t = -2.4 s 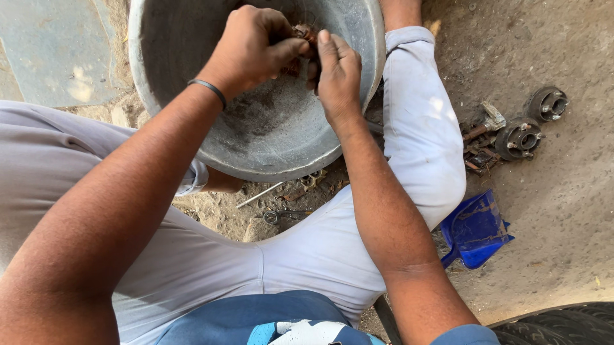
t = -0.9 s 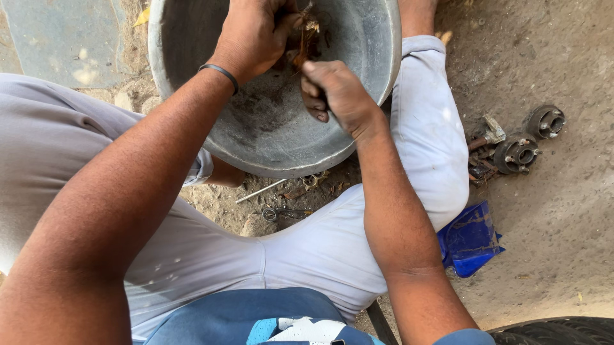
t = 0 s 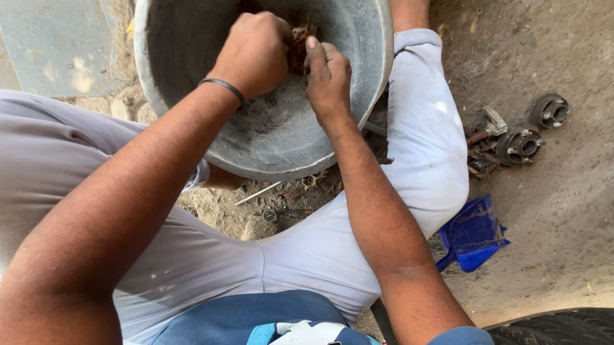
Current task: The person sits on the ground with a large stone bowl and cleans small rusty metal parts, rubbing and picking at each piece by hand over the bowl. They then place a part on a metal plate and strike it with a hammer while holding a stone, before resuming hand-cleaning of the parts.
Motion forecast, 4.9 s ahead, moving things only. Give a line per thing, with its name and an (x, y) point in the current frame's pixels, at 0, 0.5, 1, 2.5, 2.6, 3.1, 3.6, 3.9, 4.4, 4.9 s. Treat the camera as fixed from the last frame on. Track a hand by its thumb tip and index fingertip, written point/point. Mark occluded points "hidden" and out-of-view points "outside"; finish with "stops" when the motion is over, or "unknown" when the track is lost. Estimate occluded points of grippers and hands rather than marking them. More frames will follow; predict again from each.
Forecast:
small rusty copper-wound metal part: (300, 42) (298, 41) (300, 33) (300, 42) (307, 28) (306, 42) (303, 27) (300, 29) (308, 28) (305, 28)
left hand: (284, 37)/(287, 39) (299, 27)/(288, 38) (298, 33)/(287, 48) (298, 25)/(289, 43) (301, 37)/(290, 49) (289, 69)/(287, 65) (297, 28)/(292, 26) (294, 24)/(286, 29) (308, 47)/(307, 51) (273, 7)/(290, 18)
right hand: (314, 37)/(311, 67) (307, 43)/(305, 36) (307, 36)/(299, 48) (301, 35)/(305, 37) (300, 32)/(302, 35) (321, 26)/(322, 34) (297, 39)/(310, 27) (301, 39)/(311, 42) (309, 31)/(320, 39) (310, 34)/(318, 44)

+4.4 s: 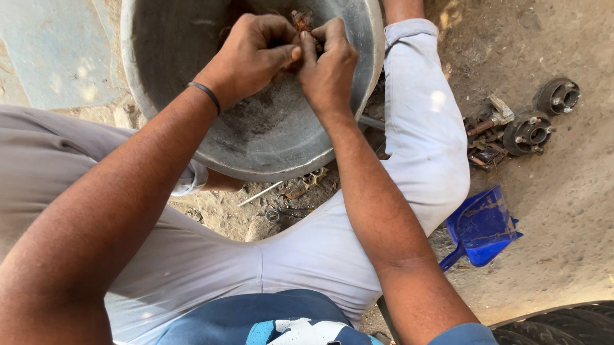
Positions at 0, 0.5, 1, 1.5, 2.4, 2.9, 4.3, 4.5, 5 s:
small rusty copper-wound metal part: (300, 27) (297, 26) (296, 30) (293, 26) (315, 65) (296, 62) (321, 41) (323, 37) (324, 33)
left hand: (300, 46)/(299, 50) (262, 8)/(280, 18) (273, 2)/(273, 16) outside (228, 12)/(231, 12) (264, 63)/(267, 53) (274, 35)/(281, 10) (273, 23)/(277, 15) (306, 23)/(307, 12)
right hand: (302, 29)/(313, 37) (303, 33)/(312, 42) (299, 37)/(304, 22) (302, 35)/(305, 41) (321, 67)/(338, 79) (309, 63)/(318, 67) (333, 38)/(341, 47) (338, 36)/(341, 43) (343, 35)/(336, 33)

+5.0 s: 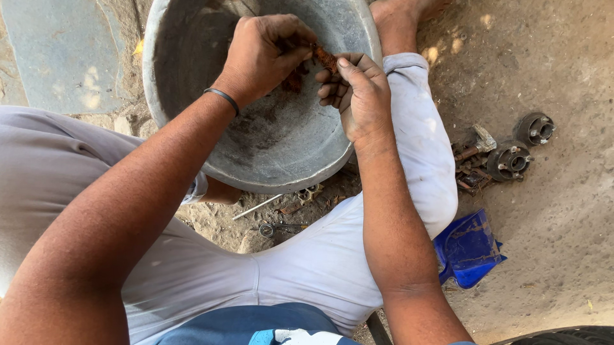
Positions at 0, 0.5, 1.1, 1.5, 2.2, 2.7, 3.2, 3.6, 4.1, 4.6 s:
small rusty copper-wound metal part: (326, 58) (325, 68) (319, 62) (315, 67) (312, 61) (316, 67) (329, 64) (327, 61) (323, 61) (318, 71)
left hand: (310, 48)/(312, 38) (309, 74)/(324, 60) (312, 49)/(306, 55) (310, 41)/(309, 47) (313, 43)/(304, 48) (274, 63)/(265, 53) (316, 62)/(312, 44) (319, 68)/(316, 54) (319, 54)/(310, 52) (310, 48)/(305, 50)
right hand: (344, 61)/(337, 59) (336, 56)/(331, 70) (331, 54)/(330, 72) (332, 56)/(332, 74) (319, 62)/(321, 70) (326, 76)/(330, 67) (323, 73)/(327, 55) (322, 67)/(328, 53) (317, 66)/(323, 55) (327, 56)/(325, 61)

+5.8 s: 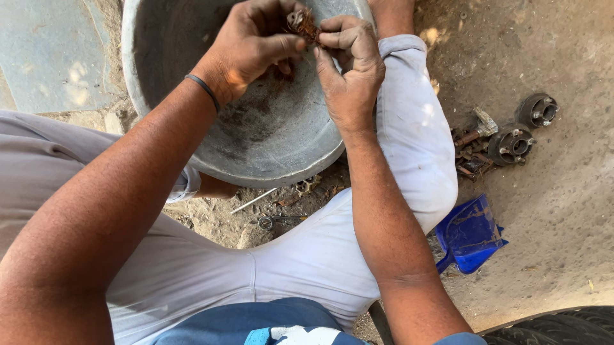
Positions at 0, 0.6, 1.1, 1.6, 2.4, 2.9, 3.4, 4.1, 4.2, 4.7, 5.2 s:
small rusty copper-wound metal part: (304, 26) (317, 35) (327, 36) (311, 26) (321, 21) (318, 25) (288, 3) (319, 27) (316, 27) (312, 29) (324, 37)
left hand: (302, 37)/(303, 24) (312, 44)/(311, 25) (316, 41)/(313, 37) (290, 1)/(289, 35) (308, 25)/(304, 40) (310, 38)/(311, 44) outside/(290, 8) (310, 41)/(306, 45) (313, 43)/(306, 40) (304, 40)/(300, 25) (318, 43)/(306, 36)
right hand: (314, 48)/(325, 40) (320, 46)/(322, 33) (323, 44)/(328, 53) (330, 40)/(332, 44) (316, 44)/(316, 43) (320, 45)/(324, 56) (314, 48)/(315, 51) (322, 37)/(320, 33) (325, 37)/(324, 31) (323, 36)/(322, 46) (327, 44)/(339, 58)

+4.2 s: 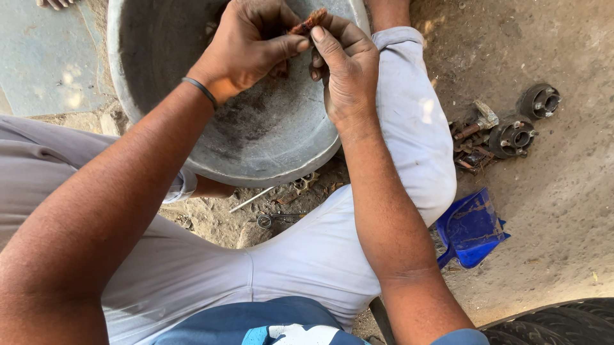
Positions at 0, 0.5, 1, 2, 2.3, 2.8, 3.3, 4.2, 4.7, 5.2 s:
small rusty copper-wound metal part: (309, 23) (305, 25) (318, 32) (293, 31) (295, 27) (293, 29) (304, 48) (302, 39) (295, 46) (305, 45)
left hand: (305, 40)/(299, 37) (296, 37)/(292, 21) (310, 39)/(298, 32) (296, 46)/(293, 34) (294, 23)/(290, 28) (270, 10)/(269, 14) (292, 49)/(289, 32) (289, 29)/(282, 27) (283, 24)/(288, 30) (272, 20)/(266, 18)
right hand: (318, 33)/(317, 27) (316, 32)/(316, 42) (321, 40)/(333, 54) (303, 36)/(301, 22) (308, 41)/(310, 19) (299, 43)/(300, 32) (290, 61)/(303, 27) (303, 48)/(305, 40) (307, 49)/(309, 35) (323, 40)/(312, 29)

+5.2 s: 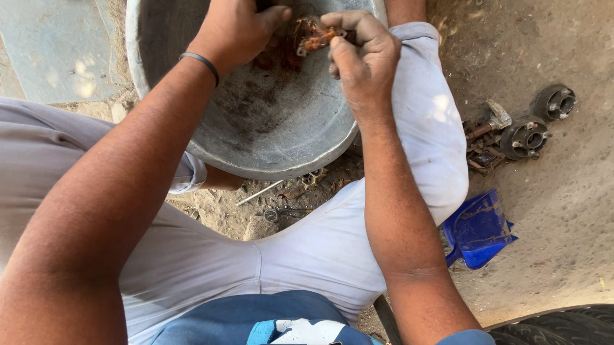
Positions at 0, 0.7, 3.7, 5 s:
small rusty copper-wound metal part: (318, 39) (330, 20) (294, 68) hidden
left hand: (285, 13)/(279, 11) (269, 88)/(273, 62) (284, 58)/(287, 38) (273, 101)/(281, 85)
right hand: (337, 34)/(327, 22) (359, 21)/(351, 16) (580, 100)/(578, 83) (362, 251)/(361, 256)

